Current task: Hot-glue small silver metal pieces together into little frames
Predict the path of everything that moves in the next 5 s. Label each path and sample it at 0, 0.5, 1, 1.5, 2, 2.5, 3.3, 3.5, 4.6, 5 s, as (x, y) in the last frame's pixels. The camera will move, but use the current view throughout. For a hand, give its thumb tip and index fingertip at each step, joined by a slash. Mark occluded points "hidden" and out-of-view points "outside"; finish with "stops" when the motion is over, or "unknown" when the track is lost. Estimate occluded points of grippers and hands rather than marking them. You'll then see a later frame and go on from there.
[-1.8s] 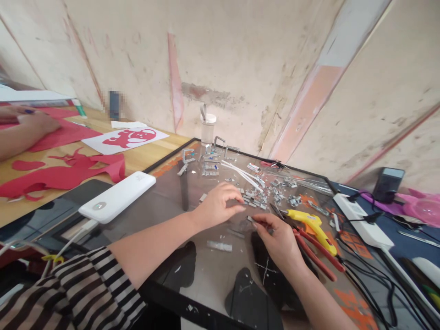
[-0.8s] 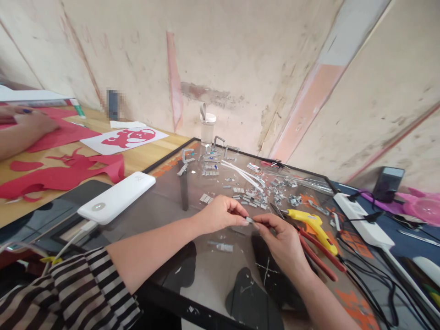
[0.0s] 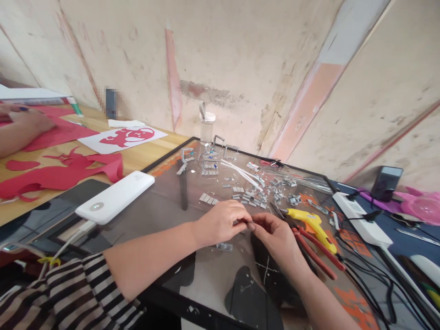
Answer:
left hand: (250, 224)/(251, 225) (249, 224)/(250, 225) (249, 226)/(251, 226) (250, 227)/(250, 226) (247, 225)/(252, 224) (249, 229)/(253, 220) (234, 220)/(239, 223) (230, 219)/(239, 223) (233, 223)/(236, 224) (235, 225)/(237, 226)
right hand: (249, 224)/(249, 222) (250, 224)/(248, 221) (251, 226)/(246, 221) (250, 225)/(247, 222) (252, 226)/(247, 220) (252, 223)/(250, 216) (254, 227)/(250, 221) (254, 228)/(247, 225) stops

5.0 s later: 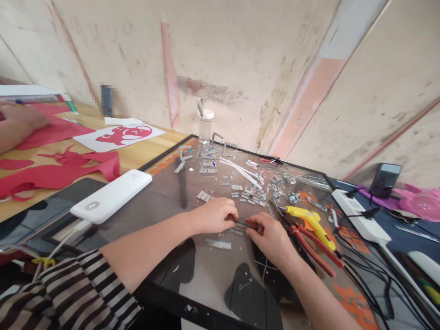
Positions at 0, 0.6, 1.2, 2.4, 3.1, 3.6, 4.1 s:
left hand: (233, 223)/(236, 224) (233, 223)/(237, 224) (231, 222)/(235, 223) (236, 221)/(239, 220) (238, 221)/(242, 220) (235, 217)/(241, 216) (242, 227)/(242, 220)

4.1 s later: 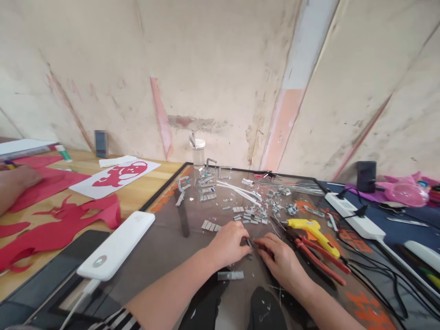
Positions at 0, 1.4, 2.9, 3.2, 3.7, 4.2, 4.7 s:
narrow silver metal strip: (245, 257) (245, 257) (240, 249) (244, 257) stops
left hand: (251, 250)/(250, 243) (241, 242)/(249, 239) (236, 252)/(235, 248) (240, 256)/(242, 255) (242, 243)/(243, 246) stops
right hand: (263, 249)/(255, 247) (260, 246)/(251, 239) (261, 248)/(255, 241) (263, 248)/(255, 241) (263, 244)/(259, 246) (262, 243)/(255, 245) (261, 244)/(252, 246)

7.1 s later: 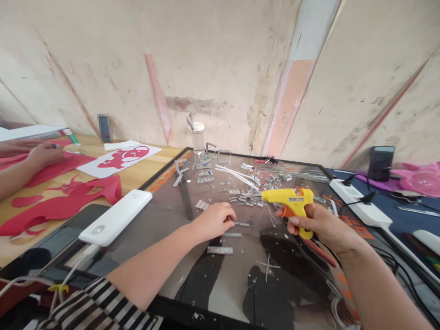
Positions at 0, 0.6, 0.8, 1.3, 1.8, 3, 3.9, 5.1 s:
yellow hot glue gun: (296, 202) (275, 216) (273, 216) (271, 217) (271, 217) (272, 217) (271, 217) (275, 213)
right hand: (290, 219)/(283, 215) (274, 226)/(277, 233) (272, 228)/(276, 235) (270, 230)/(275, 235) (271, 229)/(275, 234) (271, 230)/(278, 236) (270, 230)/(276, 235) (273, 224)/(278, 232)

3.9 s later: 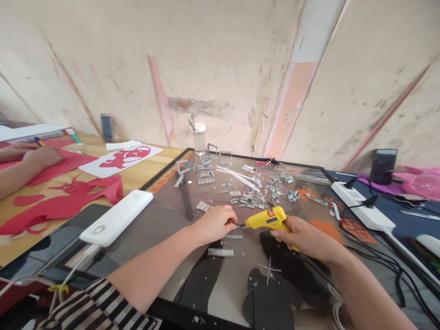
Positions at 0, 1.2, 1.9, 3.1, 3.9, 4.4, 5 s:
yellow hot glue gun: (273, 220) (277, 216) (279, 214) (281, 213) (298, 202) (324, 209) (315, 217)
small silver metal piece: (239, 225) (242, 220) (243, 219) (242, 216) (238, 226) stops
right hand: (271, 233)/(278, 238) (274, 227)/(280, 235) (276, 226)/(282, 234) (279, 225)/(284, 233) (294, 211)/(293, 218) (313, 206)/(321, 217) (281, 214)/(278, 211)

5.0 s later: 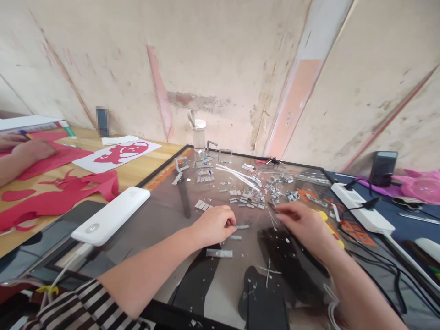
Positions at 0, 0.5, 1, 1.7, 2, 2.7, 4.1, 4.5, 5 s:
right hand: (282, 215)/(279, 212) (249, 226)/(242, 227) (248, 226)/(241, 229) (249, 227)/(243, 225) (252, 229)/(247, 226) (251, 227)/(244, 228) stops

